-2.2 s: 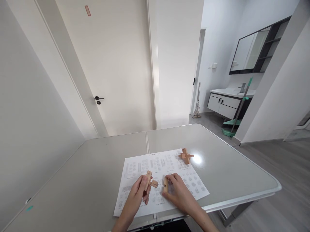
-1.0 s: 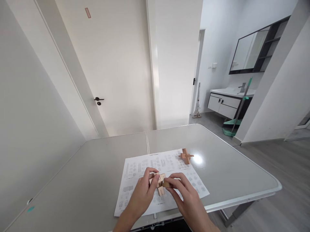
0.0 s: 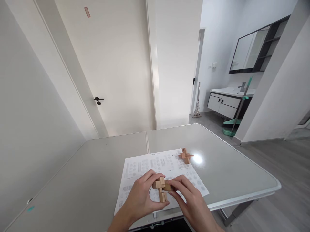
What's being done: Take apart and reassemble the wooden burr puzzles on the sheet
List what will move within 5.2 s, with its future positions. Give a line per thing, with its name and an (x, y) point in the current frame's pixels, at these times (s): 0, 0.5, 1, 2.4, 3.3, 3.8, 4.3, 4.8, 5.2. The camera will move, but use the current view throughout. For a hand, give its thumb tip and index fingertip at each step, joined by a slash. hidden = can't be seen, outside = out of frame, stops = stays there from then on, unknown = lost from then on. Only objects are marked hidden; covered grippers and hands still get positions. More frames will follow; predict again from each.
light wooden notched bar: (160, 182) (159, 188) (158, 190) (183, 168) stops
light wooden notched bar: (162, 196) (162, 200) (164, 204) hidden hidden hidden hidden hidden hidden
left hand: (169, 205)/(166, 180) (168, 209)/(169, 184) (173, 219)/(170, 185) (126, 190)/(123, 179) (124, 189)/(122, 179) (122, 189)/(120, 180) (120, 187)/(120, 180) (117, 187)/(118, 182) (116, 187)/(117, 182)
right hand: (172, 190)/(166, 186) (171, 196)/(163, 193) (172, 194)/(168, 192) (191, 173)/(196, 180) (180, 182)/(186, 189) stops

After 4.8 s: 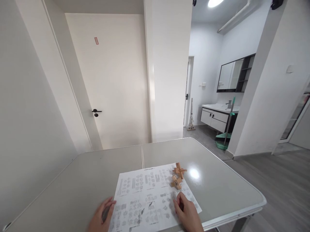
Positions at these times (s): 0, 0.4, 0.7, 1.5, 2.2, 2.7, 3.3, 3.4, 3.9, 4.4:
brown flat wooden piece with notched slot: (180, 170) (180, 170) (180, 170) (174, 163) (149, 196) (149, 195) (146, 187) (145, 187) (145, 190) (142, 194)
brown flat wooden piece with side notch: hidden hidden hidden hidden (160, 192) (160, 189) (154, 189) (154, 189) (156, 194) (153, 193)
brown flat wooden piece with closed slot: hidden hidden hidden hidden (156, 196) (157, 194) (148, 195) (148, 196) (151, 198) (152, 200)
left hand: (112, 206)/(113, 201) (111, 206)/(112, 201) (111, 206)/(112, 201) (115, 206)/(116, 199) (162, 217)/(156, 178) (161, 214)/(155, 178) (151, 203)/(150, 181) (148, 204)/(150, 182) (155, 208)/(153, 186) (154, 207)/(151, 182)
right hand: (174, 200)/(179, 207) (174, 200)/(180, 208) (177, 190)/(183, 198) (178, 162)/(177, 166) (161, 188)/(163, 191) (163, 185)/(164, 190) (162, 196)/(158, 193) (158, 203)/(155, 201) (156, 204)/(155, 210) (155, 207)/(156, 215)

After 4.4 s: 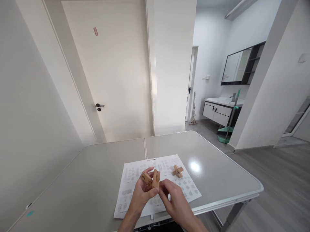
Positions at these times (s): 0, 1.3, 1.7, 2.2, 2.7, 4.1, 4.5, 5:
brown flat wooden piece with notched slot: (146, 178) (130, 172) stops
brown flat wooden piece with side notch: (156, 179) (159, 176) (156, 177) (158, 178) (159, 181) (124, 183) (126, 177) (125, 177)
brown flat wooden piece with closed slot: (155, 184) (163, 182) (160, 182) (163, 183) (167, 186) (153, 191) (151, 193) (145, 207)
left hand: (157, 189)/(154, 169) (137, 172)/(134, 167) (155, 170)/(155, 178) (155, 172)/(156, 182) (155, 174)/(156, 183) (120, 175)/(120, 184) (123, 172)/(121, 171) outside/(151, 190)
right hand: (158, 189)/(159, 196) (166, 184)/(168, 193) (165, 186)/(162, 187) (169, 187)/(164, 178) (170, 184)/(167, 177) (155, 183)/(153, 182) (152, 186)/(151, 184) (146, 197)/(147, 194)

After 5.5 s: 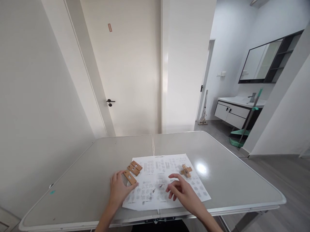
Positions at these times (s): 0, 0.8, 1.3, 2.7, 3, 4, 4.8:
light wooden bar with wide notch: hidden hidden hidden (172, 192) (171, 193) (170, 187) (158, 177)
light wooden notched bar: (186, 171) (186, 171) (182, 168) (168, 186) (167, 187) (173, 186) (170, 167)
light wooden notched bar: hidden hidden hidden (164, 189) (163, 189) (162, 188) (164, 169)
brown flat wooden piece with closed slot: (130, 178) (131, 171) stops
left hand: (136, 183)/(127, 172) (141, 180)/(138, 173) (158, 188)/(159, 187) (173, 204)/(172, 179) (173, 206)/(172, 180) (173, 203)/(171, 176) (162, 184)/(159, 172)
right hand: (169, 183)/(169, 180) (191, 176)/(193, 170) (182, 170)/(182, 170) (175, 191)/(170, 192) (175, 191)/(168, 195) (173, 190)/(170, 187) (173, 172)/(169, 170)

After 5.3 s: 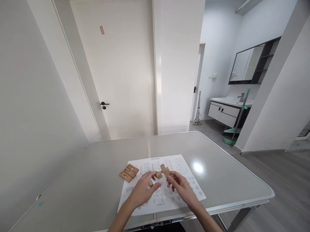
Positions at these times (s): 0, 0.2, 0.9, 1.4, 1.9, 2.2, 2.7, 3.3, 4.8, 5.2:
light wooden bar with wide notch: (151, 184) (151, 184) (151, 184) (151, 184) (151, 184) (150, 180) (152, 179) (122, 184) (125, 181) (125, 181)
light wooden notched bar: (165, 171) (162, 174) (161, 189) (155, 180) (152, 179) (154, 179) (155, 179) (124, 181) (127, 178) (127, 178)
light wooden notched bar: (159, 175) (158, 177) (155, 185) (141, 177) (146, 181) (147, 181) (135, 184) (120, 187) (123, 184) (123, 184)
left hand: (160, 183)/(160, 175) (159, 178)/(163, 178) (153, 188)/(156, 183) (141, 181)/(141, 183) (151, 191)/(147, 176) (156, 188)/(152, 178) (159, 188)/(155, 176) (128, 185)/(121, 181) (117, 189)/(117, 190) (116, 188)/(117, 190)
right hand: (169, 176)/(166, 176) (166, 178)/(163, 179) (164, 192)/(165, 200) (159, 185)/(160, 188) (157, 183)/(156, 183) (161, 183)/(159, 185) (162, 184)/(160, 187) (162, 184)/(160, 187) (179, 183)/(179, 188) (179, 184)/(181, 190)

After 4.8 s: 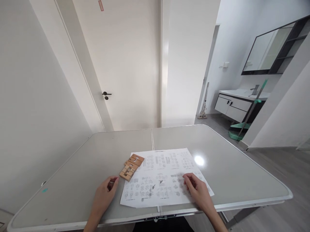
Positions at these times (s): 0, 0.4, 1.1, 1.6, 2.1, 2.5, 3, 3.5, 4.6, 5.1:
brown flat wooden piece with notched slot: (138, 158) (138, 158) (138, 158) (138, 158) (138, 158) (138, 158) (138, 158) (138, 158) (144, 157) (172, 168)
brown flat wooden piece with side notch: (135, 162) (135, 162) (135, 162) (135, 162) (135, 162) (135, 162) (135, 162) (135, 162) (140, 159) (167, 169)
left hand: (119, 179)/(119, 180) (118, 179)/(118, 180) (118, 179)/(118, 180) (118, 179)/(118, 180) (118, 179)/(118, 180) (118, 179)/(118, 180) (118, 177)/(117, 177) (133, 169)/(125, 161) (144, 161)/(144, 157) (167, 175)/(168, 168)

